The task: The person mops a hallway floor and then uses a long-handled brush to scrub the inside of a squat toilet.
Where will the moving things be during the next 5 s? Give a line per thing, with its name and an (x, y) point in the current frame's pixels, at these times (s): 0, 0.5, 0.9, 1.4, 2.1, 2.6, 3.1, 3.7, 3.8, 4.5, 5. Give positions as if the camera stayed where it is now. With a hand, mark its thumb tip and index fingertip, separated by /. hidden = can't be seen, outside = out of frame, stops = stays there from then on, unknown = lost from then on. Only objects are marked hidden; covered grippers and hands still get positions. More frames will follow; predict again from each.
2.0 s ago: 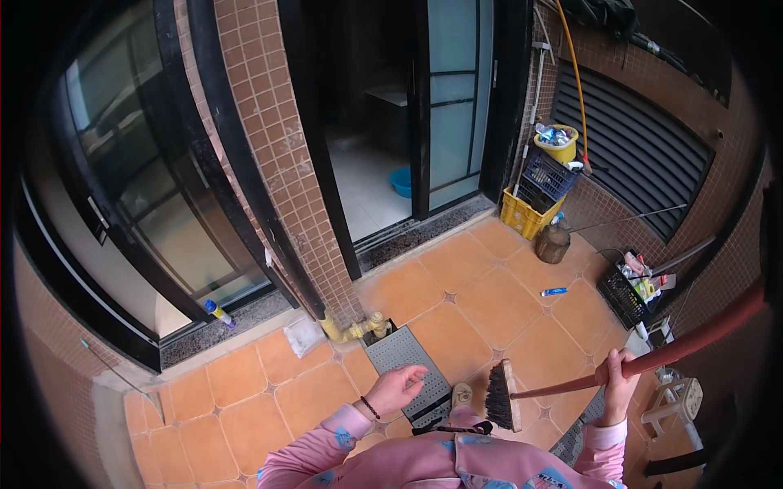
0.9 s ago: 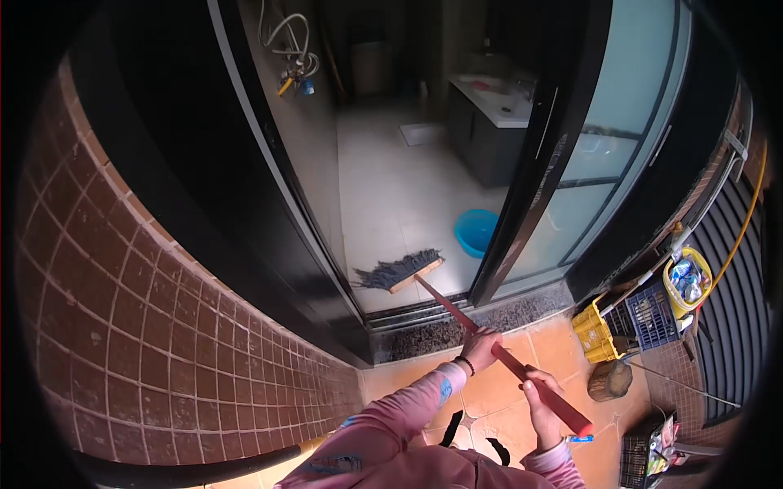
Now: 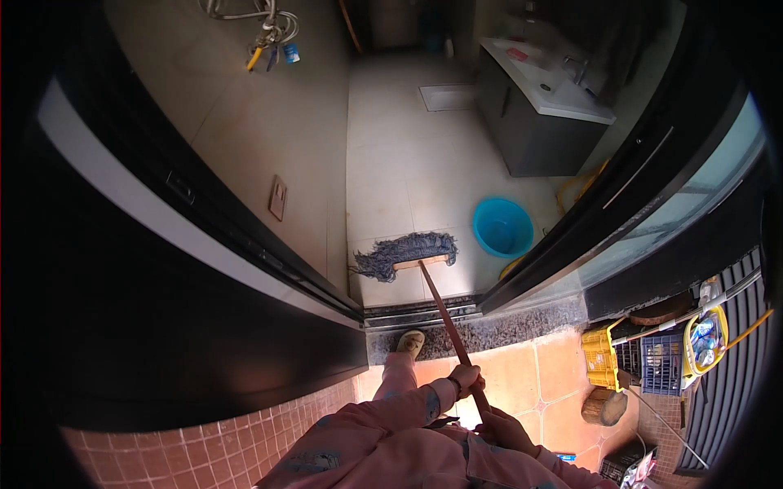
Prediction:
string mop with red handle: (445, 318) (428, 212) (447, 276) (457, 250) (417, 288) (427, 211) (468, 176) (468, 100) (462, 96) (469, 137) (461, 128)
left hand: (479, 367)/(478, 371) (449, 278)/(446, 279) (477, 344)/(471, 354) (491, 307)/(491, 308) (471, 357)/(464, 366) (451, 267)/(447, 269) (489, 225)/(479, 224) (467, 132)/(469, 150) (461, 120)/(466, 131) (485, 170)/(484, 177) (483, 152)/(482, 154)
right hand: (486, 414)/(478, 408) (442, 274)/(444, 269) (489, 364)/(496, 361) (517, 346)/(526, 345) (509, 360)/(512, 356) (481, 289)/(483, 267) (491, 229)/(497, 235) (474, 122)/(471, 128) (466, 116)/(464, 122) (481, 136)/(488, 148) (474, 108)/(479, 119)

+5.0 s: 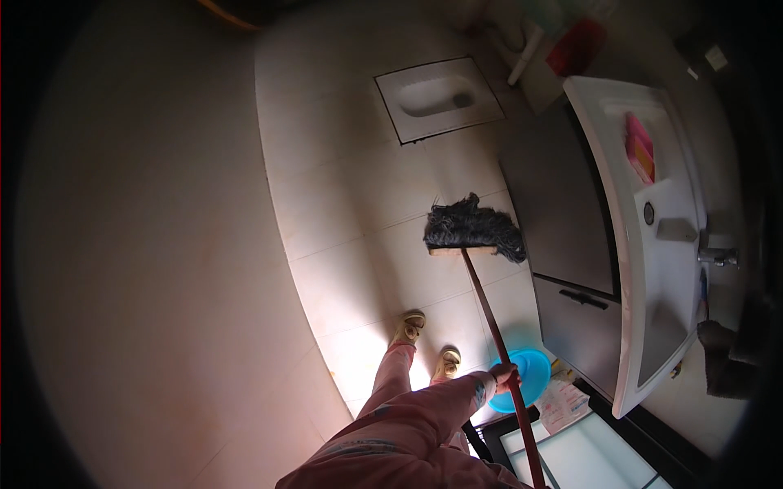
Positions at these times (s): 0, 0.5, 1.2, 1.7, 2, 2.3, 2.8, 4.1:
string mop with red handle: (487, 313) (368, 203) (435, 392) (409, 362) (347, 240) (320, 154) (323, 76) outside
left hand: (516, 365)/(514, 368) (414, 249)/(408, 248) (496, 445)/(485, 450) (465, 395)/(453, 387) (416, 319)/(401, 304) (370, 237)/(364, 230) (337, 138)/(335, 141) (375, 38)/(369, 36)
right hand: (520, 456)/(524, 443) (442, 336)/(443, 320) (504, 487)/(505, 475) (479, 481)/(479, 466) (397, 387)/(398, 361) (344, 255)/(343, 260) (311, 152)/(311, 150) (343, 11)/(352, 19)

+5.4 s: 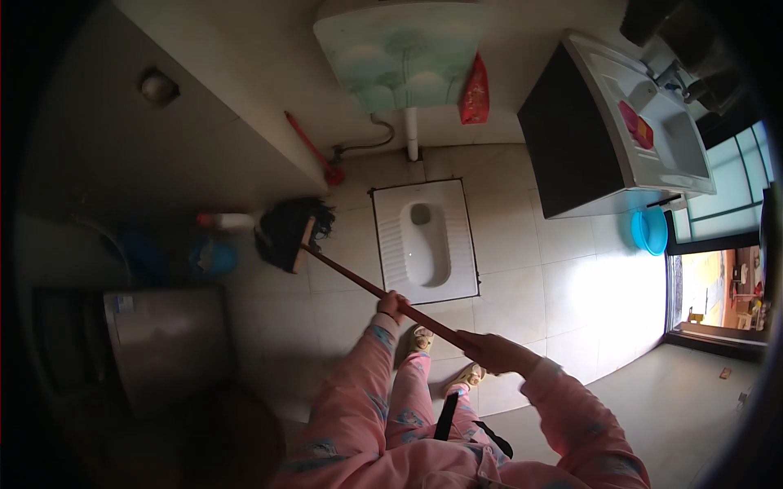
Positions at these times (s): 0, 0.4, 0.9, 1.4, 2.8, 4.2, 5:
string mop with red handle: (361, 282) (470, 262) (552, 295) (542, 409) (471, 248) (582, 405) (663, 300)
left hand: (395, 289)/(394, 293) (495, 295)/(495, 296) (546, 342)/(539, 344) (525, 465)/(523, 465) (474, 294)/(474, 300) (538, 456)/(536, 447) (638, 319)/(633, 316)
right hand: (464, 351)/(454, 339) (554, 383)/(550, 371) (552, 434)/(551, 424) outside (492, 398)/(501, 375) outside (642, 338)/(641, 336)

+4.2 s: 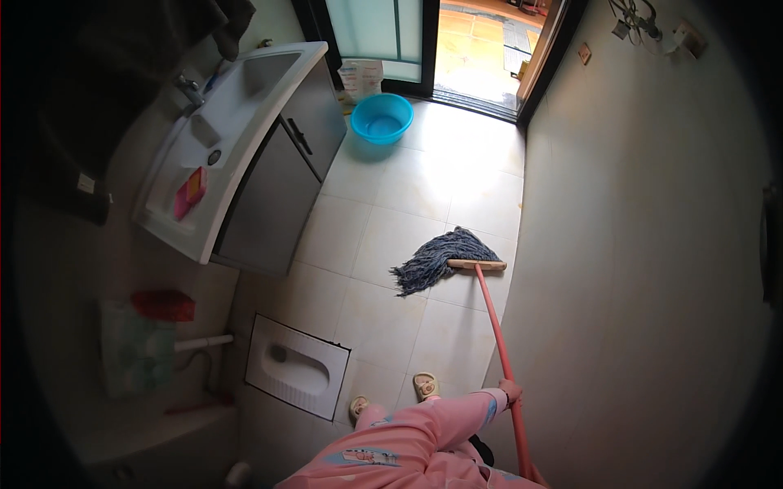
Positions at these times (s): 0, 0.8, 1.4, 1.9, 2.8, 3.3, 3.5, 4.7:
string mop with red handle: (494, 322) (443, 150) (435, 137) (505, 173) (456, 401) (379, 337) (322, 335) (338, 456)
left hand: (524, 391)/(514, 387) (453, 190)/(448, 195) (451, 175)/(447, 178) (507, 227)/(499, 226) (474, 464)/(473, 464) (415, 400)/(413, 401) (356, 360)/(353, 360) (406, 463)/(409, 461)
right hand: (520, 473)/(521, 463) (437, 229)/(449, 217) (479, 205)/(480, 195) (506, 258)/(507, 257) outside outside (356, 473)/(372, 452) outside

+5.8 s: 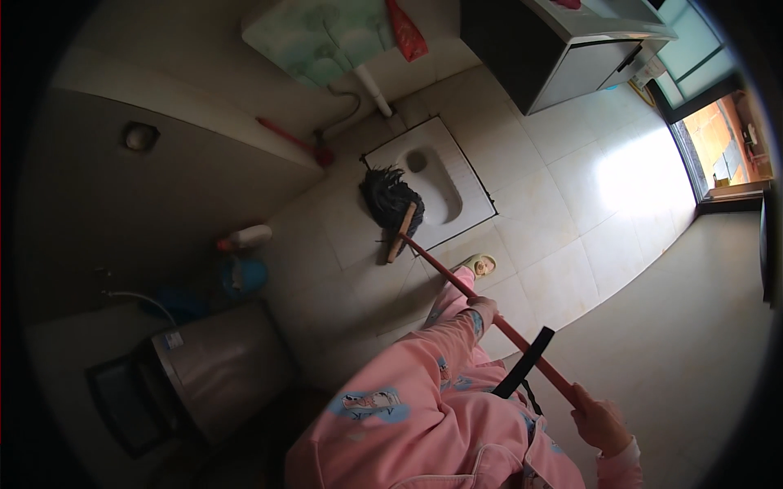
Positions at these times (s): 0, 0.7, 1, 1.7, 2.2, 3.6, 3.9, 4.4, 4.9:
string mop with red handle: (455, 281) (539, 273) (515, 227) (411, 161) (343, 96) (345, 101) (329, 88) (332, 117) (365, 130)
left hand: (486, 299)/(478, 299) (572, 307)/(570, 310) (547, 267)/(544, 263) (479, 205)/(477, 211) (316, 14)/(303, 1) (305, 17)/(303, 1) (314, 26)/(312, 4) (385, 159)/(377, 164) (407, 160)/(401, 156)
right hand: (574, 417)/(578, 387) (628, 438)/(629, 424) (619, 385)/(619, 371) (521, 201)/(527, 172) (402, 85)/(400, 79) (347, 120)/(360, 124) (334, 104)/(347, 108) (308, 140)/(309, 139) (377, 102)/(378, 117)

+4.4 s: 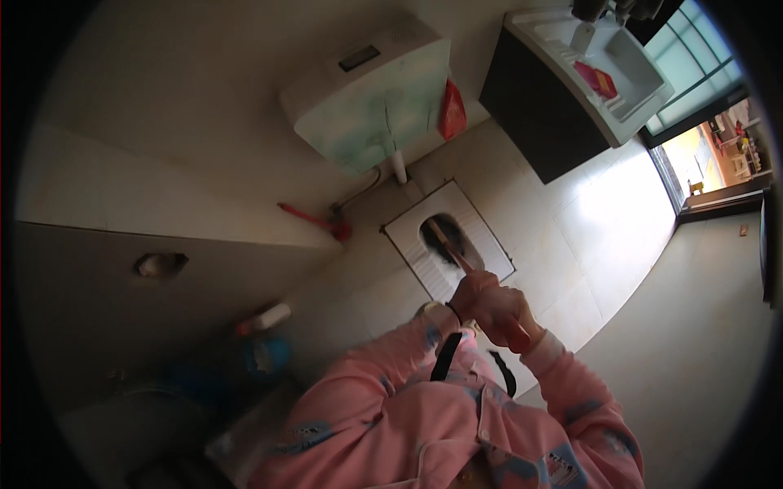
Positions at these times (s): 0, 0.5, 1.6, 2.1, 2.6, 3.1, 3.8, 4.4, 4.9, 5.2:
string mop with red handle: (462, 263) (499, 279) (482, 236) (470, 308) (467, 261) (500, 289) (463, 271) (476, 279) (477, 292) (476, 251)
left hand: (505, 296)/(495, 298) (499, 278)/(493, 274) (490, 272)/(491, 272) (450, 359)/(453, 365) (462, 315)/(462, 308) (499, 362)/(494, 353) (447, 320)/(447, 316) (463, 326)/(461, 323) (492, 350)/(489, 345) (474, 307)/(470, 302)
right hand: (486, 316)/(493, 319) (631, 353)/(617, 349) (577, 343)/(569, 351) (474, 454)/(463, 460) (458, 410)/(469, 424) outside (446, 416)/(459, 434) (471, 422)/(477, 437) unknown

